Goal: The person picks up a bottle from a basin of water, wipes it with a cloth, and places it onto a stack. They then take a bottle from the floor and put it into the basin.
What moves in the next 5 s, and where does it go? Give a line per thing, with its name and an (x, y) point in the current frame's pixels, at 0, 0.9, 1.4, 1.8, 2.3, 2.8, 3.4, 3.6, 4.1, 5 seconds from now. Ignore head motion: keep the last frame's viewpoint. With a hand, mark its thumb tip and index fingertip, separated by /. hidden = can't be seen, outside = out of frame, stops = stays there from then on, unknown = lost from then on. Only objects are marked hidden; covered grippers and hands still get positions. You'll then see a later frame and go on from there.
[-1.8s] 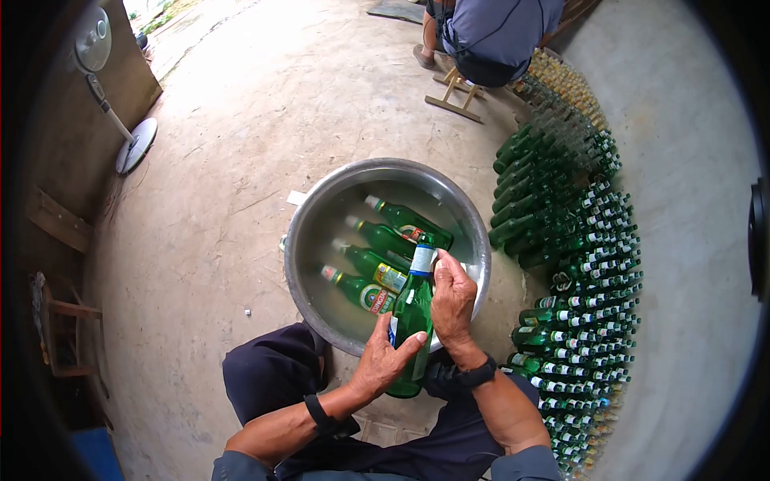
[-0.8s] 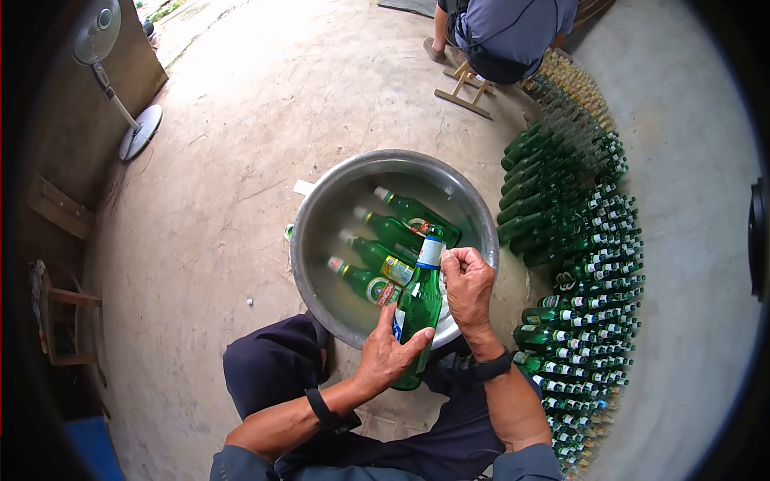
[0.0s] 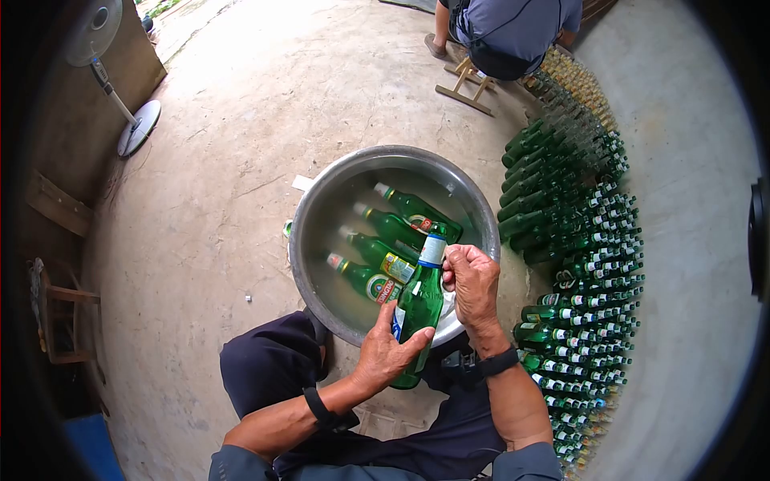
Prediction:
green glass beer bottle with blue and white labels: (420, 308) (417, 309) (418, 311) (419, 312) (419, 311) (420, 312) (418, 311) (415, 312) (415, 313) (376, 291)
white and blue bottle neck label: (433, 250) (425, 246) (429, 247) (431, 247) (431, 248) (433, 249) (431, 249) (428, 250) (428, 250) (369, 223)
left hand: (430, 330)/(397, 297) (421, 319)/(418, 306) (422, 320)/(420, 306) (424, 323)/(420, 305) (428, 326)/(419, 304) (426, 325)/(421, 309) (422, 322)/(419, 303) (427, 326)/(416, 300) (421, 323)/(416, 304) (385, 293)/(378, 281)
right hand: (450, 246)/(446, 251) (440, 243)/(440, 257) (438, 247)/(438, 259) (445, 245)/(442, 258) (438, 246)/(444, 257) (445, 243)/(449, 254) (443, 244)/(441, 257) (440, 246)/(438, 258) (438, 246)/(436, 256) (428, 267)/(432, 267)

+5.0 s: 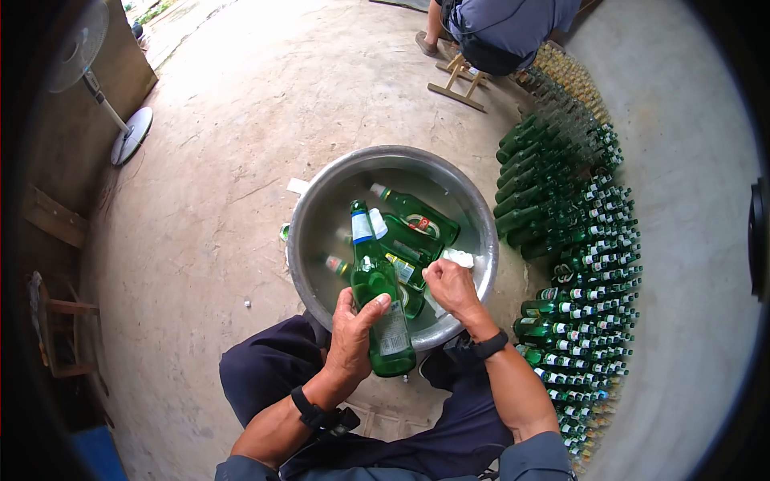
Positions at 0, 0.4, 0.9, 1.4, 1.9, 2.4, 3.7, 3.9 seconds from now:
green glass beer bottle with blue and white labels: (377, 293) (371, 296) (383, 302) (387, 305) (396, 307) (401, 310) (409, 312) (404, 309)
white cloth: (457, 260) (457, 260) (447, 286) (454, 274) (435, 240) (430, 241) (438, 244) (454, 249)
white and blue bottle neck label: (367, 225) (357, 233) (379, 248) (384, 251) (389, 255) (400, 258) (406, 255) (404, 249)
left hand: (386, 296)/(378, 283) (375, 295)/(371, 290) (395, 304)/(380, 299) (400, 301)/(381, 298) (407, 306)/(386, 300) (412, 310)/(398, 299) (413, 308)/(414, 303) (406, 303)/(412, 300)
right hand: (427, 267)/(431, 266) (439, 293)/(444, 258) (448, 280)/(455, 279) (478, 270)/(462, 254) (468, 238)/(447, 219) (463, 236)/(444, 219) (465, 210)/(445, 211) (477, 222)/(460, 222)

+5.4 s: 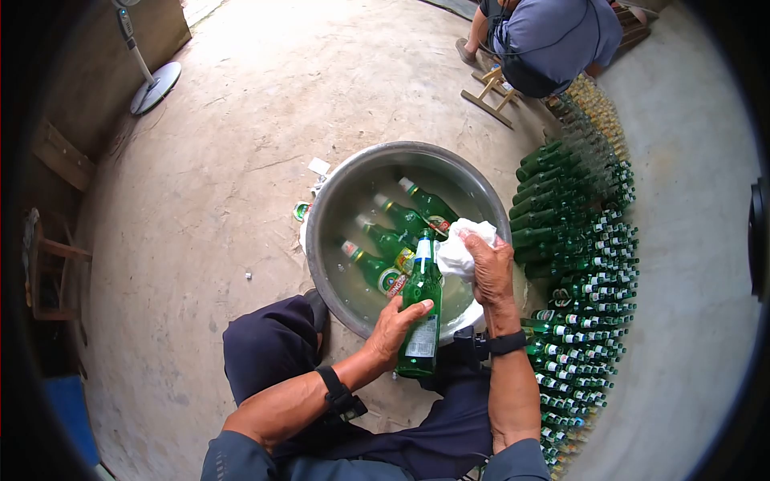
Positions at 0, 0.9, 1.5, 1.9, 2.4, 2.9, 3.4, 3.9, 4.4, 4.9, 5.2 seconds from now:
white cloth: (463, 248) (468, 265) (455, 303) (457, 302) (460, 301) stops
white and blue bottle neck label: (427, 250) (431, 242) (437, 236) (447, 240) (449, 242) (454, 246) (456, 246) (451, 246) stops
left hand: (428, 299)/(428, 299) (416, 282)/(431, 293) (409, 274)/(434, 284) (418, 279)/(440, 288) (435, 292)/(434, 292) (441, 299)/(431, 295) (442, 298)/(435, 294) (438, 297)/(431, 296) (438, 300)/(429, 299) stops
right hand: (464, 232)/(459, 225) (471, 247)/(467, 243) (447, 265)/(447, 267) (442, 259)/(429, 261) (443, 253)/(447, 247) (455, 248)/(460, 258) stops

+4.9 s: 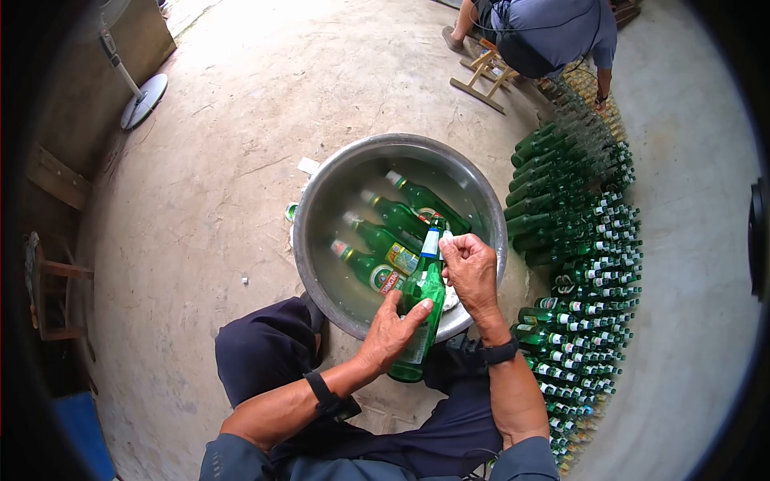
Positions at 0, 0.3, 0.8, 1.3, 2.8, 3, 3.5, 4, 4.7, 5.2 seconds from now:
white and blue bottle neck label: (438, 243) (437, 245) (436, 243) (439, 245) (444, 241) (444, 240) (447, 240) stops
left hand: (426, 298)/(414, 300) (425, 296)/(417, 299) (422, 295)/(421, 294) (427, 298)/(418, 297) (417, 295)/(423, 296) (418, 294)/(423, 293) (423, 299)/(430, 295) stops

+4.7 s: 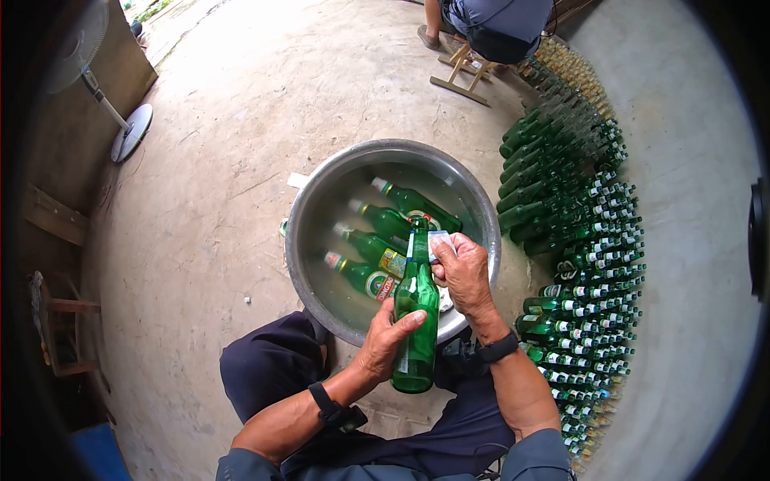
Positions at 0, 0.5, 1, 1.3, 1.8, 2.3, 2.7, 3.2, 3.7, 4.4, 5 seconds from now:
green glass beer bottle with blue and white labels: (416, 308) (416, 307) (419, 308) (419, 308) (418, 309) (419, 310) (416, 310) (419, 308) (426, 299) (430, 309) (429, 316)
white and blue bottle neck label: (438, 245) (439, 244) (444, 245) (446, 248) (444, 252) (440, 254) (433, 256) (437, 261) (462, 256) (477, 257) (471, 255)
left hand: (420, 309)/(420, 297) (416, 308)/(422, 298) (426, 313)/(422, 299) (424, 311)/(423, 300) (425, 313)/(422, 300) (416, 310)/(426, 304) (413, 307)/(423, 300) (432, 314)/(422, 290) (446, 322)/(412, 271) (450, 332)/(417, 277) (443, 328)/(428, 289)
right hand: (433, 238)/(433, 249) (438, 232)/(435, 244) (438, 238)/(439, 245) (446, 237)/(437, 236) (434, 235)/(435, 244) (439, 235)/(437, 247) (433, 235)/(432, 250) (432, 239)/(432, 248) (466, 234)/(457, 237) (482, 241)/(473, 243) (475, 238)/(466, 245)

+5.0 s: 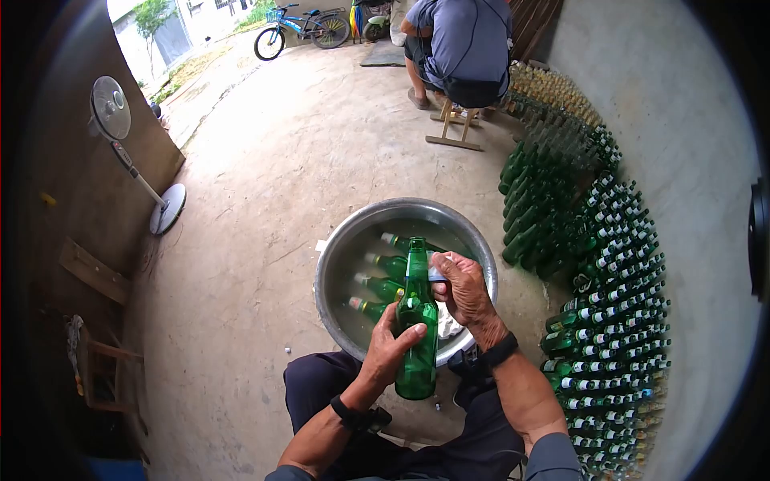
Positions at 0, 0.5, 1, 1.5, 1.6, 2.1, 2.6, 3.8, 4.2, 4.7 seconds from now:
white and blue bottle neck label: (438, 267) (441, 265) (443, 264) (440, 264) (441, 264) (442, 262) (443, 260) (451, 263) stops
left hand: (424, 323)/(416, 301) (425, 324)/(416, 300) (415, 321)/(420, 302) (414, 321)/(422, 302) (419, 322)/(421, 302) (409, 320)/(426, 307) (424, 326)/(425, 304) (430, 324)/(424, 304) (423, 323)/(426, 304) (418, 321)/(435, 313)

